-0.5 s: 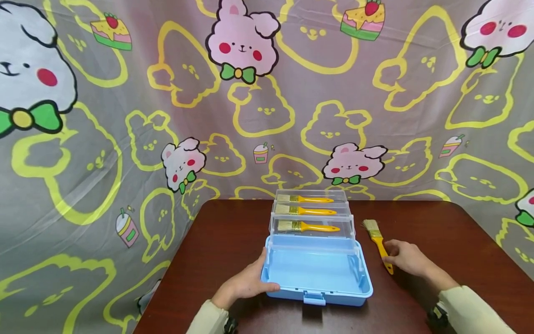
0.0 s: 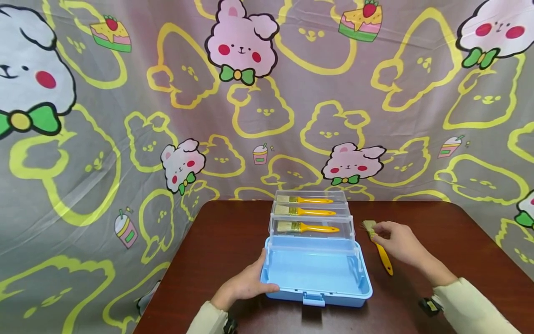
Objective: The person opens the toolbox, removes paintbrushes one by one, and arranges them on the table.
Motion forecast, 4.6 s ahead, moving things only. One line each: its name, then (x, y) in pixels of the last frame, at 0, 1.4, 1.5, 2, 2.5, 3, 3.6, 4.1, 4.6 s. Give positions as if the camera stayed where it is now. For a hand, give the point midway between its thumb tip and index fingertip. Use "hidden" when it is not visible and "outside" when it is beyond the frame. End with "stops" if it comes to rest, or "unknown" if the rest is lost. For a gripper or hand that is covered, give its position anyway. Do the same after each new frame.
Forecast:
right hand: (372, 235) (329, 236) (329, 238) (328, 240) (323, 240) (322, 241) (319, 242) (321, 239) (323, 239)

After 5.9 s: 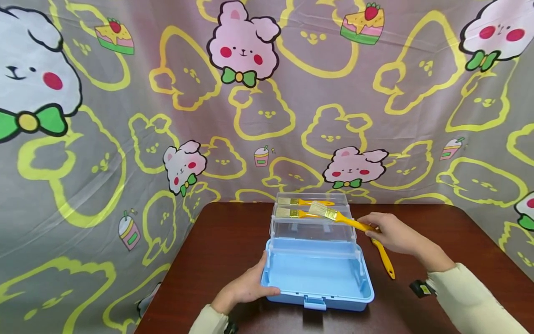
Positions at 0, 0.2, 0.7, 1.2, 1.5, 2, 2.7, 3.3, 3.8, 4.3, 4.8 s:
yellow-handled paintbrush: (341, 217) (356, 212) (382, 215) (402, 229) (408, 234) (413, 240) (413, 245) (403, 247) (402, 248) stops
right hand: (362, 231) (374, 229) (402, 234) (424, 244) (430, 247) (430, 252) (424, 258) (413, 263) (408, 264) stops

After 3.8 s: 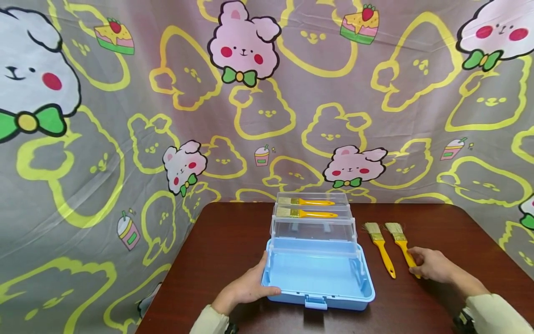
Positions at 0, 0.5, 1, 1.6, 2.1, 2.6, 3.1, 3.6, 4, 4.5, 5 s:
right hand: (409, 264) (407, 263) (407, 263) (402, 241) (380, 222) (357, 212) (341, 212) (335, 213) stops

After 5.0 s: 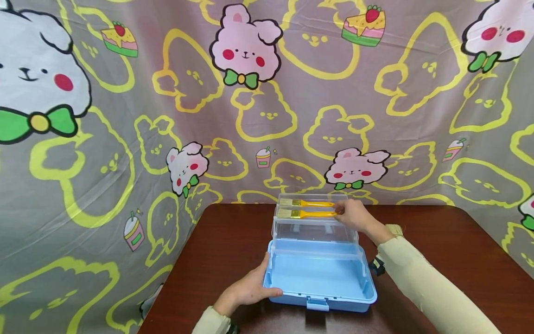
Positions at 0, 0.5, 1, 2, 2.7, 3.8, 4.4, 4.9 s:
wide yellow-handled paintbrush: (307, 213) (307, 214) (307, 214) (310, 216) (326, 211) (386, 212) (411, 223) (426, 235)
right hand: (334, 215) (330, 215) (322, 215) (322, 222) (342, 219) (404, 224) (430, 237) (447, 248)

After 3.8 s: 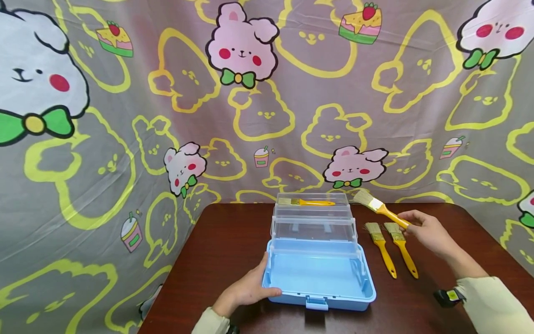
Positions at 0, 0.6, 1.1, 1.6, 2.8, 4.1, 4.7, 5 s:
wide yellow-handled paintbrush: (385, 211) (408, 223) (424, 235) (432, 244) (425, 248) (422, 249) (418, 247) (418, 247)
right hand: (402, 222) (429, 235) (446, 247) (449, 255) (431, 264) (427, 264) (419, 246) (405, 238)

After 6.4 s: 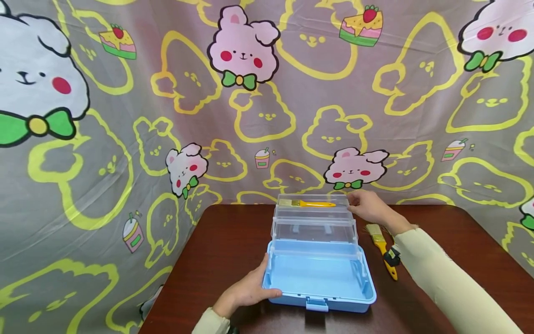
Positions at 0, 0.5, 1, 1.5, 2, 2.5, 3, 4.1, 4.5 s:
right hand: (346, 204) (335, 205) (331, 206) (330, 207) (328, 210) (327, 207) (325, 205) (314, 209) (313, 209)

